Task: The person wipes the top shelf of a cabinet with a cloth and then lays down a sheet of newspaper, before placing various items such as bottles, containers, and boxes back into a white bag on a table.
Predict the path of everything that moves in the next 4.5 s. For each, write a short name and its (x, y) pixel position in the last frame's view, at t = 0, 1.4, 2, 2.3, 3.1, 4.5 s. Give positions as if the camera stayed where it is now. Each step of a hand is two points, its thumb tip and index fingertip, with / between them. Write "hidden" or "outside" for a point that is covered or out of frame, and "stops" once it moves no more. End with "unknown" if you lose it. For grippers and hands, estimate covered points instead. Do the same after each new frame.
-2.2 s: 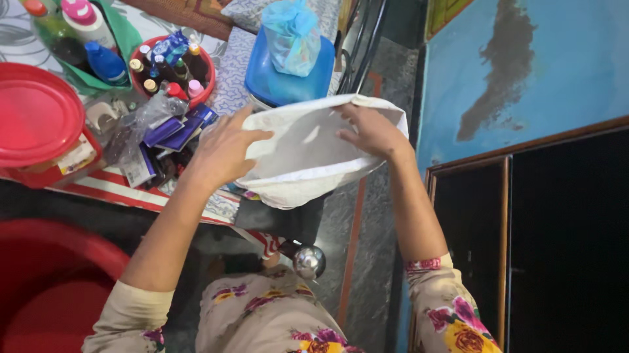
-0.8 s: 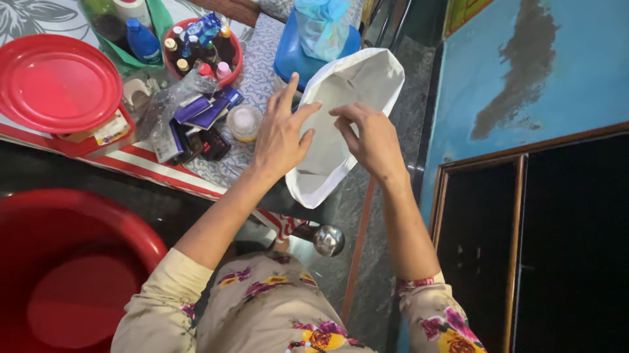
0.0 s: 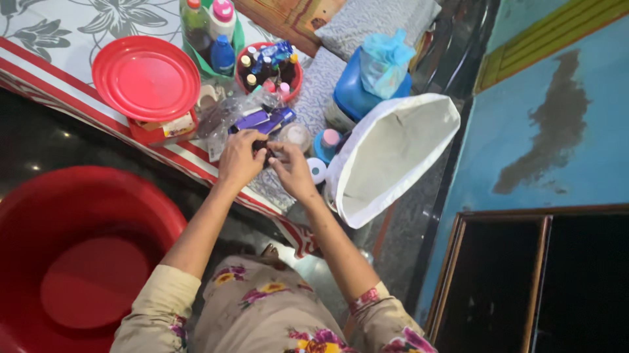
dark item wrapped in clear plastic: (231, 116) (250, 84) (418, 144) (398, 158) (363, 183) (363, 183)
stack of purple booklets: (255, 123) (255, 123) (255, 123) (255, 123) (255, 123) (281, 133)
folded white paper: (217, 144) (217, 144) (217, 144) (217, 144) (217, 144) (256, 112)
left hand: (263, 152)/(263, 137) (254, 88)/(255, 59) (391, 129)/(400, 96) (360, 138)/(389, 111) (299, 107)/(308, 92) (234, 126)/(228, 113)
right hand: (272, 161)/(274, 144) (247, 88)/(256, 56) (409, 142)/(440, 113) (357, 182)/(353, 168) (301, 111)/(300, 105) (299, 139)/(307, 124)

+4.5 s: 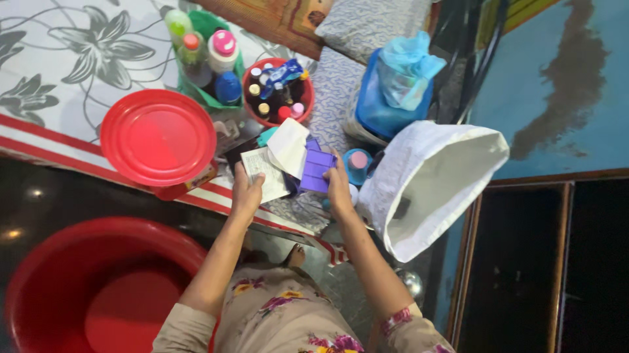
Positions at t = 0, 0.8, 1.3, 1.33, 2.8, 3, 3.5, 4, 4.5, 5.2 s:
stack of purple booklets: (310, 169) (340, 171) (329, 199) (328, 199) (293, 146) (296, 146) (305, 144) (307, 154) (304, 144) (440, 165)
folded white paper: (280, 152) (306, 148) (322, 158) (322, 159) (344, 157) (350, 167) (336, 154) (339, 160) (361, 153) (435, 191)
left hand: (263, 175)/(252, 160) (340, 169)/(332, 155) (341, 192)/(337, 160) (340, 191)/(335, 159) (303, 140)/(276, 123) (305, 142)/(274, 122) (317, 148)/(285, 130) (317, 148)/(295, 138) (283, 134)/(288, 126) (412, 159)/(418, 134)
right hand: (329, 172)/(332, 150) (348, 181)/(367, 147) (336, 174)/(344, 119) (335, 175)/(342, 122) (350, 164)/(342, 148) (362, 158)/(358, 150) (340, 146)/(350, 131) (341, 165)/(339, 150) (368, 152)/(376, 137) (430, 185)/(445, 160)

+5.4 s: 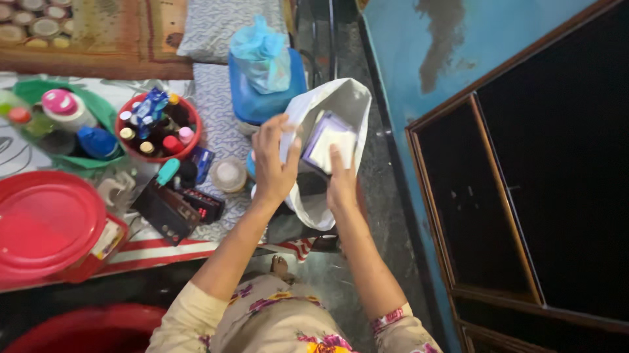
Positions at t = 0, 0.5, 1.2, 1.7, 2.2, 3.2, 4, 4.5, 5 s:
stack of purple booklets: (329, 142) (306, 161) hidden hidden hidden hidden hidden hidden hidden
folded white paper: (333, 148) (308, 149) (303, 157) (307, 162) stops
stack of black cases: (174, 208) (174, 208) (174, 208) (174, 208) (182, 201) (205, 205) (213, 164) (284, 140) (346, 130)
left hand: (296, 138)/(287, 117) (282, 167)/(290, 129) (287, 168)/(284, 129) (280, 163)/(281, 142) (177, 204)/(163, 195) (164, 213)/(170, 208) (124, 195)/(163, 157) (211, 149)/(241, 135) (301, 149)/(312, 116)
right hand: (335, 149)/(340, 139) (306, 153)/(299, 128) (309, 168)/(294, 135) (294, 141)/(297, 133) (187, 199)/(186, 184) (184, 204)/(191, 198) (187, 189)/(203, 151) (269, 154)/(296, 130) (335, 134)/(378, 123)

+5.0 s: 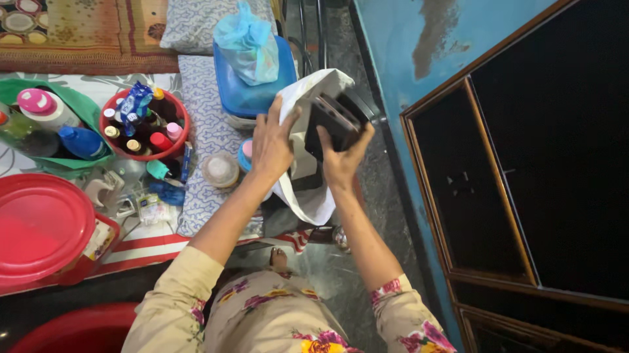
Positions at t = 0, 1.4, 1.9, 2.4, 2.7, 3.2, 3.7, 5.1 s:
stack of black cases: (336, 124) (307, 173) stops
teal item with small black cup: (162, 169) (162, 169) (162, 169) (162, 169) (157, 168) (172, 166) (208, 153) (292, 115)
left hand: (290, 144)/(300, 110) (277, 138)/(283, 104) (190, 146)/(190, 132) (144, 189)/(140, 178) (143, 205)/(138, 196) (152, 207)/(150, 198) (204, 162)/(197, 141) (270, 145)/(269, 129)
right hand: (324, 129)/(368, 116) (286, 142)/(289, 122) (216, 148)/(209, 132) (194, 179)/(179, 164) (168, 178)/(170, 168) (174, 166)/(177, 167) (221, 167)/(233, 143) (285, 117)/(284, 109)

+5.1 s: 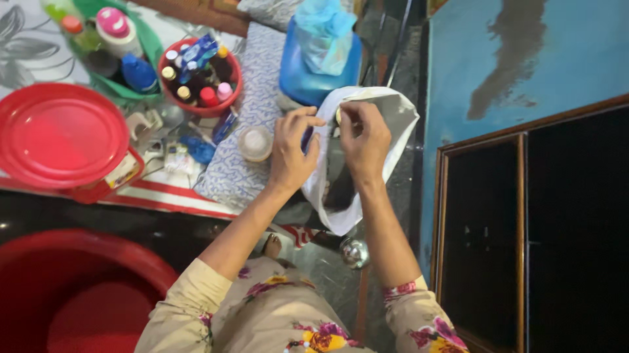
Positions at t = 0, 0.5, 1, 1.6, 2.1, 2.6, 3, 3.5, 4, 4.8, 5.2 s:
small blue plastic bundle: (199, 148) (199, 148) (185, 142) (209, 151) (229, 146) (267, 150) (368, 140) hidden hidden (340, 114) (340, 114)
white and black pen-like stick: (201, 132) (201, 132) (205, 135) (209, 138) (249, 129) (290, 125) (319, 130) (353, 135) hidden hidden hidden
yellow and blue box: (225, 125) (225, 125) (225, 125) (225, 125) (226, 127) (217, 135) (273, 132) (314, 142) (346, 142) (358, 162) (363, 170)
left hand: (317, 140)/(321, 124) (204, 165)/(196, 156) (181, 165)/(158, 153) (186, 165)/(169, 147) (236, 143)/(218, 118) (215, 142)/(210, 138) (267, 137)/(271, 128) (309, 152)/(310, 137) (340, 160)/(330, 142) (326, 161)/(330, 128) (294, 152)/(299, 134)
right hand: (339, 117)/(342, 109) (208, 157)/(204, 146) (190, 157)/(190, 120) (210, 148)/(221, 147) (242, 141)/(237, 141) (277, 145)/(277, 137) (379, 138)/(381, 131) (356, 149)/(359, 127) (357, 146)/(365, 122) (362, 141)/(377, 121) (303, 144)/(303, 126)

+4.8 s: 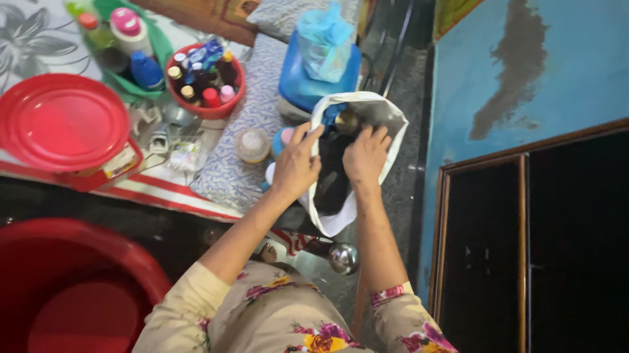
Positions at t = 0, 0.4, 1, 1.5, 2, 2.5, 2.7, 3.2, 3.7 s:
blue and white toy car: (159, 140) (159, 140) (159, 140) (172, 134) (187, 126) (196, 125) (206, 122) (308, 131) (351, 154)
clear plastic container: (145, 118) (145, 118) (145, 118) (145, 118) (148, 122) (152, 126) (175, 125) (221, 86) (299, 92)
left hand: (314, 157)/(319, 124) (281, 144)/(287, 126) (173, 165)/(161, 148) (148, 139)/(146, 121) (167, 126)/(149, 99) (166, 124)/(163, 115) (178, 129)/(171, 124) (199, 94)/(198, 87) (271, 93)/(276, 87)
right hand: (354, 142)/(369, 123) (291, 136)/(291, 118) (179, 156)/(178, 145) (158, 144)/(173, 135) (192, 129)/(200, 126) (202, 127)/(207, 121) (213, 127)/(218, 120) (318, 152)/(329, 146) (333, 175)/(345, 168)

